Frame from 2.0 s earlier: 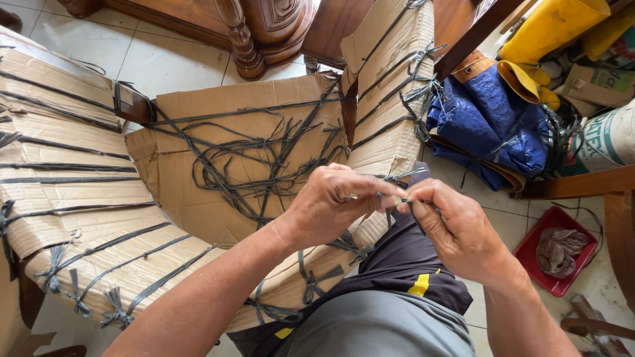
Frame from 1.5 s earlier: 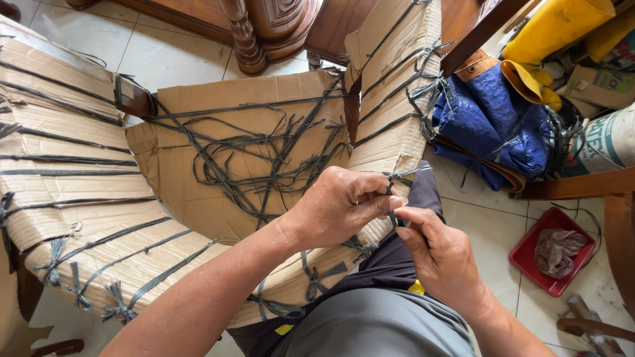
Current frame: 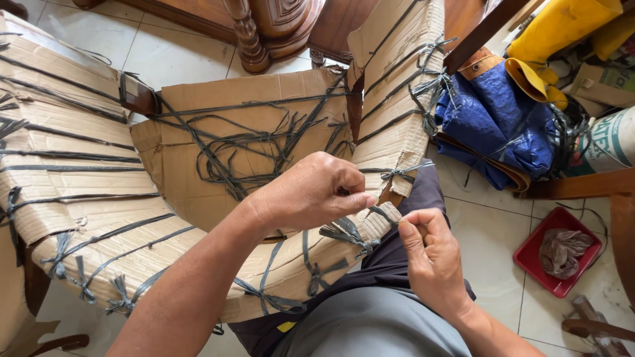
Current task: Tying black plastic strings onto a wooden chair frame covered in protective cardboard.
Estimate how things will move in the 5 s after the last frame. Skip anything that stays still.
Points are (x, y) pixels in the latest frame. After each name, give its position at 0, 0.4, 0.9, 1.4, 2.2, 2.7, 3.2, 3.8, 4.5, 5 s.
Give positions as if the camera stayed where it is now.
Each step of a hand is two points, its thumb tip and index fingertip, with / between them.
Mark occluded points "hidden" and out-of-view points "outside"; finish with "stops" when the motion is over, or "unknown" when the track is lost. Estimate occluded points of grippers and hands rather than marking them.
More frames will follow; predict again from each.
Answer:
black plastic string: (383, 213) (369, 210) (376, 236) (390, 244) (394, 234) (378, 230) (372, 241) (372, 244) (372, 248) (368, 237)
left hand: (369, 203)/(349, 210) (357, 189)/(334, 204) (377, 233)/(386, 234) (390, 260)/(390, 256) (395, 255)/(387, 252) (385, 254)/(377, 241) (376, 255)/(386, 242) (403, 257)/(403, 254) (384, 251)/(393, 246) (365, 244)/(369, 231)
right hand: (401, 227)/(402, 226) (401, 230)/(400, 234) (402, 251)/(400, 256) (397, 258)/(400, 255) (434, 238)/(427, 246) unknown

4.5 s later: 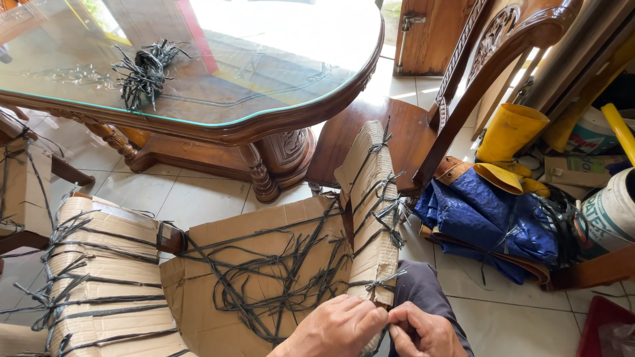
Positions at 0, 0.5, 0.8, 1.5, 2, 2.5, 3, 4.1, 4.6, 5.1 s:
black plastic string: (382, 332) (376, 321) (367, 304) (378, 286) stops
black plastic string: hidden hidden hidden hidden hidden hidden hidden (216, 180) (212, 168) (190, 236)
tangle of black plastic strings: (283, 278) (283, 278) (283, 278) (283, 278) (283, 278) (283, 278) (285, 273) (243, 260) stops
left hand: (376, 325)/(379, 318) (359, 322)/(357, 308) (338, 291)/(339, 264) (168, 205)/(180, 218) (132, 219)/(137, 216) (181, 187)/(137, 179) (160, 194)/(146, 188) (204, 198)/(212, 204) (161, 200)/(175, 215) (130, 200)/(148, 207)
right hand: (396, 333)/(392, 326) (406, 335)/(399, 334) (398, 324)/(393, 322) (303, 217)/(295, 213) (283, 209)/(283, 215) (266, 217)/(268, 223) (284, 210)/(286, 214) (231, 164)/(230, 162) (263, 123)/(260, 124) (230, 256)/(214, 248)

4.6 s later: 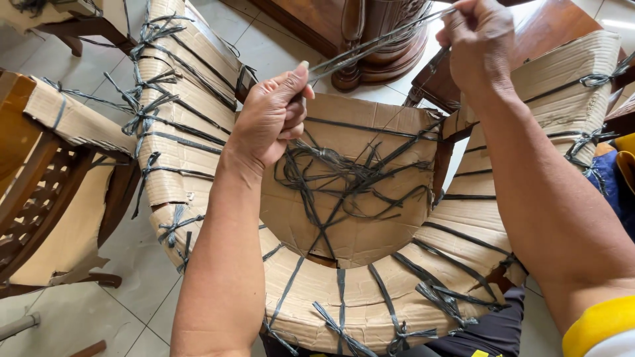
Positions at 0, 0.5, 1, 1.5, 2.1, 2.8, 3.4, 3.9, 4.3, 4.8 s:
black plastic string: (362, 52) (308, 128) (305, 104) (286, 99) (275, 90) (245, 100) (230, 106) (236, 108) (262, 115) (322, 103)
tangle of black plastic strings: (337, 174) (339, 176) (337, 173) (383, 142) (401, 122) (370, 152) (372, 171) stops
left hand: (298, 68)/(306, 96) (260, 48)/(276, 69) (183, 51)/(206, 61) (127, 66)/(157, 72) (69, 85)/(107, 77) (69, 88)/(103, 76) (76, 88)/(109, 74) (91, 73)/(121, 69) (200, 41)/(225, 56) (282, 63)/(301, 89)
right hand: (446, 15)/(443, 15) (331, 169)/(315, 150) (384, 115)/(390, 126) (441, 72)/(452, 82) (464, 44)/(476, 59) (454, 27)/(439, 38) (448, 46)/(438, 65) (452, 38)/(441, 42) (419, 105)/(408, 76) (365, 147)/(340, 113)

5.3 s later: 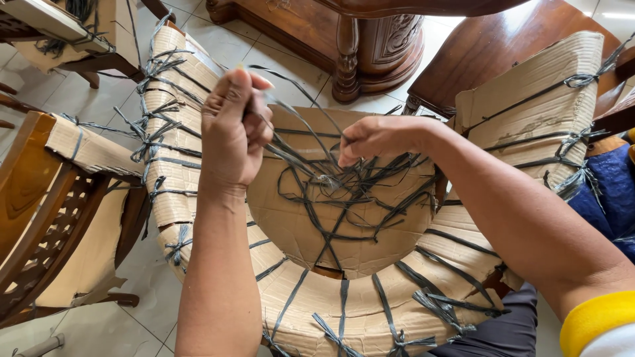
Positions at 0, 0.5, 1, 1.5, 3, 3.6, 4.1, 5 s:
black plastic string: (298, 124) (282, 108) (283, 108) (286, 101) (349, 100) (350, 92) (340, 101) (348, 105)
left hand: (232, 72)/(258, 86) (159, 74)/(183, 78) (172, 76)/(195, 82) (179, 78)/(200, 83) (351, 108)/(345, 102) (346, 102)/(344, 104) (337, 109)/(338, 120) (331, 116)/(332, 122)
right hand: (346, 153)/(342, 161) (360, 108)/(357, 119) (375, 104)/(350, 98) (371, 106)/(352, 91) (342, 73)/(369, 109) (354, 71)/(364, 96) (343, 97)/(338, 87) unknown

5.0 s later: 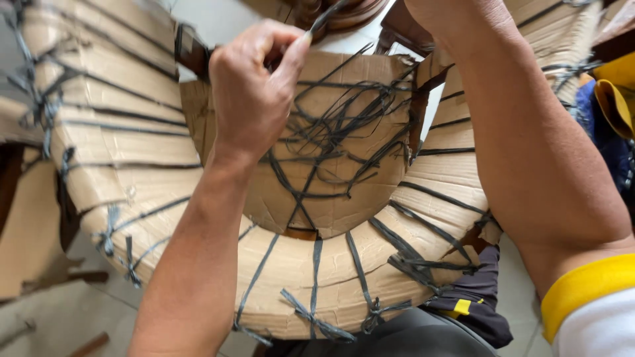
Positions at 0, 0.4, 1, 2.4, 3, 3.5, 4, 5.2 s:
black plastic string: (327, 18) (368, 82) (452, 165) (530, 141) (583, 134) (581, 129) (589, 139) (569, 140)
left hand: (305, 37)/(307, 47) (352, 92)/(352, 94) (393, 143)/(385, 144) (432, 40)/(396, 52) (577, 87)/(559, 93) (577, 144)/(581, 136) (591, 144)/(578, 139) (586, 109)/(567, 129)

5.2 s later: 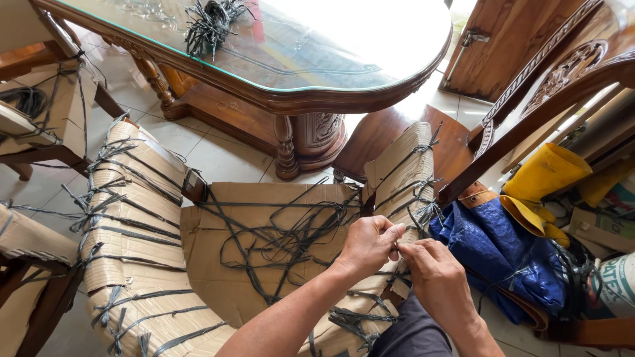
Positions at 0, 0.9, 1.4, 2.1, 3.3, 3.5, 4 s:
black plastic string: (399, 248) (414, 255) (418, 254) (419, 258) (416, 258) (411, 263) (418, 246)
left hand: (403, 229)/(399, 242) (408, 251)/(398, 252) (407, 249)/(414, 250) (421, 262)/(421, 256) (414, 250)/(400, 242) (409, 255)/(403, 240) (407, 241)/(426, 239)
right hand: (410, 259)/(401, 244) (422, 255)/(424, 259) (428, 260)/(424, 271) (425, 254)/(422, 260) (423, 259)/(419, 269) (419, 259)/(415, 269) (421, 247)/(415, 241)

